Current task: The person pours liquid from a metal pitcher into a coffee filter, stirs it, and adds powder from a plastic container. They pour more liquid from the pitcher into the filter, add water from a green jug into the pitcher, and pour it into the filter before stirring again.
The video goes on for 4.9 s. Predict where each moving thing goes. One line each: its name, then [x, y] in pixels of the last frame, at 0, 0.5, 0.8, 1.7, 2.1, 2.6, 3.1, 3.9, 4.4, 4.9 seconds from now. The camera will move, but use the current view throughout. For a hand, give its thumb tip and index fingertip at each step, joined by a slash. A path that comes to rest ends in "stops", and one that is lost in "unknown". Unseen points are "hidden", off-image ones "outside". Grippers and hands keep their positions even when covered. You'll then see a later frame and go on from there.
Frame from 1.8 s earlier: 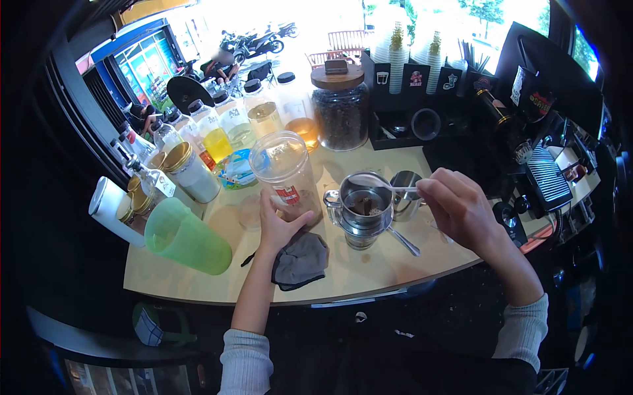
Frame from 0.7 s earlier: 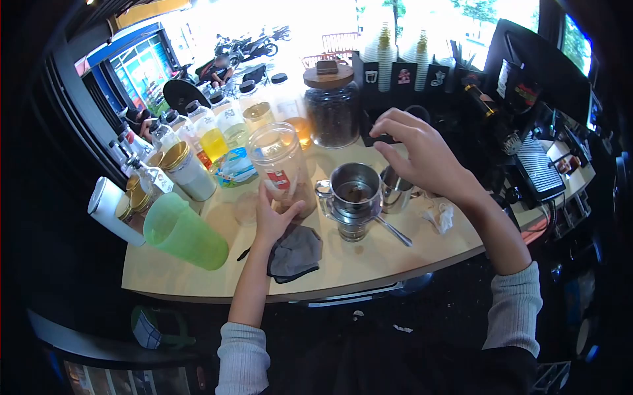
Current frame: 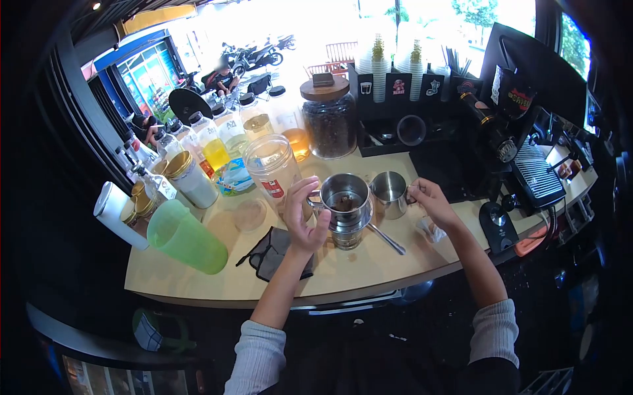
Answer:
steel pitcher: [390, 195] [386, 158] [375, 154] [354, 159] [359, 157] [355, 152] [362, 149] [345, 155] [360, 154] [375, 153]
left hand: [329, 208]/[315, 184] [309, 203]/[308, 189] stops
right hand: [409, 189]/[409, 195] [408, 136]/[417, 141] [384, 137]/[398, 134] [358, 151]/[370, 138] [364, 151]/[378, 136] [361, 144]/[373, 130] [366, 139]/[375, 126] [353, 155]/[360, 136] [368, 152]/[374, 135] [387, 141]/[401, 135]

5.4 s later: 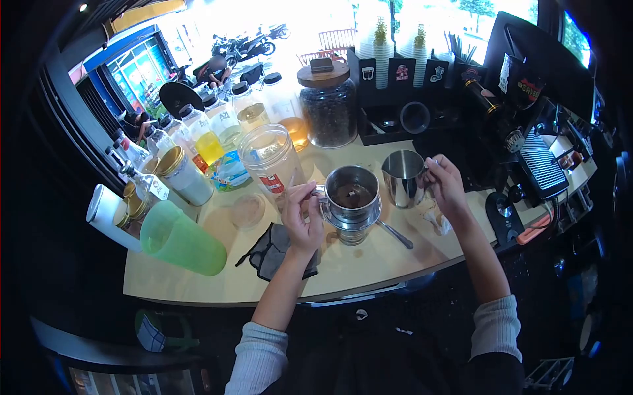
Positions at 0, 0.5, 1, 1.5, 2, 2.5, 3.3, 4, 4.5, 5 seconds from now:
steel pitcher: [405, 178] [433, 223] [256, 267] [252, 251] stops
left hand: [311, 197]/[310, 182] [287, 206]/[279, 193] [172, 282]/[151, 276] [140, 241]/[151, 225] [162, 233]/[151, 214] [182, 239]/[164, 214] [196, 240]/[177, 211] [188, 238]/[166, 210] [182, 234]/[163, 211] [147, 223]/[153, 212]
right hand: [427, 159]/[432, 169] [468, 201]/[469, 205] [275, 242]/[288, 244] [268, 234]/[279, 240] [269, 237]/[279, 242] stops

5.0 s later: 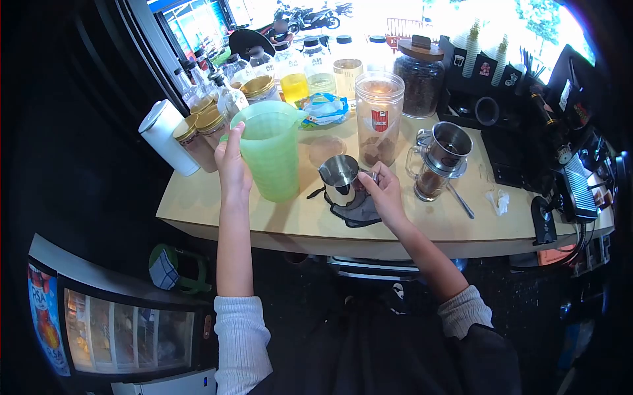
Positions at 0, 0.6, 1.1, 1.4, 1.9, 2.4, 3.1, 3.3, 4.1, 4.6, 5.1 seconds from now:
steel pitcher: [339, 179] [342, 182] [432, 201] [533, 143] [526, 94] [517, 88] [513, 85] [514, 83] [510, 85] [519, 84] [514, 83]
left hand: [239, 124]/[246, 117] [233, 150]/[242, 141] [317, 158]/[318, 148] [411, 128]/[415, 121] [420, 136]/[420, 130] stops
right hand: [361, 173]/[370, 180] [364, 171]/[370, 181] [434, 188]/[436, 192] [509, 173]/[513, 177] [512, 114]/[523, 121] [500, 109]/[514, 113] [500, 109]/[514, 113] [501, 106]/[515, 110] [496, 94]/[510, 100] [510, 93]/[521, 99] [494, 99]/[509, 104]

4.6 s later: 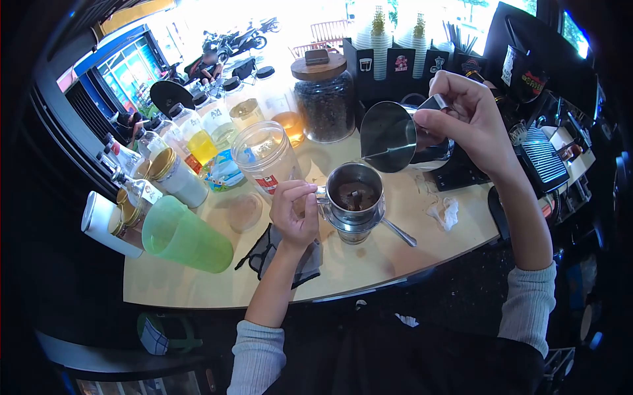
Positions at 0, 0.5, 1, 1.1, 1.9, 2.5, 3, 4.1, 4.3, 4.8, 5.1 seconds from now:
steel pitcher: [402, 137] [382, 150] [377, 142] [380, 139] [416, 165] [391, 172] [399, 172] stops
metal spoon: [399, 232] [399, 232] [399, 232] [399, 232] [399, 232] [399, 232] [392, 228] [373, 171] [374, 175] [381, 192] [380, 200]
right hand: [417, 113]/[439, 114] [392, 131]/[418, 129] [384, 131]/[412, 128] [386, 127]/[413, 125] [432, 144]/[443, 150] [410, 167]/[420, 176] [387, 230]/[391, 221] [382, 171]/[379, 158] [383, 179]/[382, 171] [394, 207]/[391, 192] [396, 220]/[394, 209]

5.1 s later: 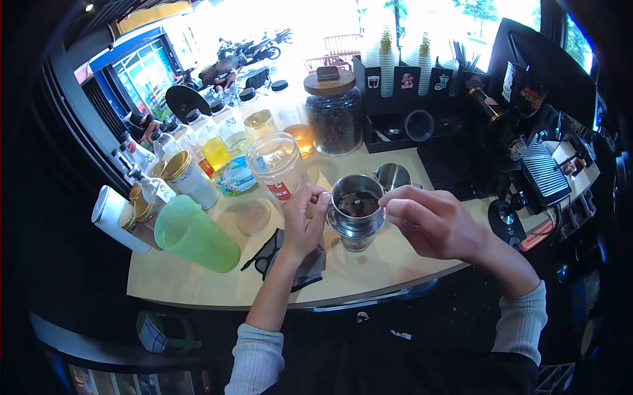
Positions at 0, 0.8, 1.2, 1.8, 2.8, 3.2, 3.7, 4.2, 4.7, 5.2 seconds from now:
metal spoon: [378, 206] [381, 217] [390, 215] [412, 213] [419, 207] [412, 213] [429, 195] [414, 197] [404, 199] [405, 206]
steel coffee filter: [357, 203] [357, 189] [358, 185] [362, 189] [365, 194] [363, 195] [359, 192] [360, 185] stops
left hand: [325, 196]/[323, 194] [322, 181]/[328, 192] [324, 176]/[328, 187] [329, 178]/[332, 190] [333, 181]/[332, 193] [334, 183]/[331, 193] [330, 181]/[328, 191] [332, 178]/[328, 188] stops
right hand: [392, 225]/[389, 214] [405, 246]/[397, 238] [405, 243]/[406, 233] [427, 212]/[422, 213] [431, 181]/[422, 182] [415, 192]/[408, 186] [438, 180]/[430, 175] [410, 203]/[412, 190] [410, 216]/[405, 201] [410, 221]/[402, 208]

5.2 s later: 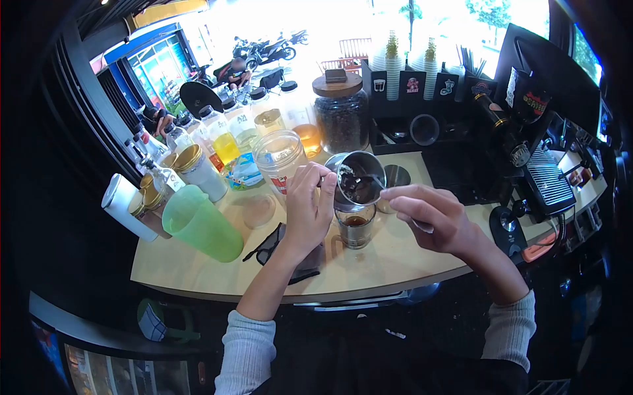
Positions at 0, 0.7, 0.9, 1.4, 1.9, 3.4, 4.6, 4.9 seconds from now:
metal spoon: [388, 197] [395, 192] [392, 196] [389, 189] [389, 197] [396, 186] [383, 201] [392, 208]
steel coffee filter: [357, 180] [359, 181] [359, 181] [359, 183] [360, 182] [357, 184] [357, 194] [357, 194]
left hand: [333, 175]/[331, 183] [334, 176]/[331, 186] [333, 176]/[330, 186] [335, 181]/[330, 188] [349, 187]/[341, 189] [332, 190]/[330, 196] [321, 186]/[327, 196] [322, 184]/[326, 196]
right hand: [401, 217]/[391, 202] [407, 214]/[398, 201] [405, 217]/[397, 205] [402, 214]/[397, 199] [394, 217]/[392, 201] [398, 203]/[398, 187] [389, 224]/[384, 212] [400, 216]/[393, 212]

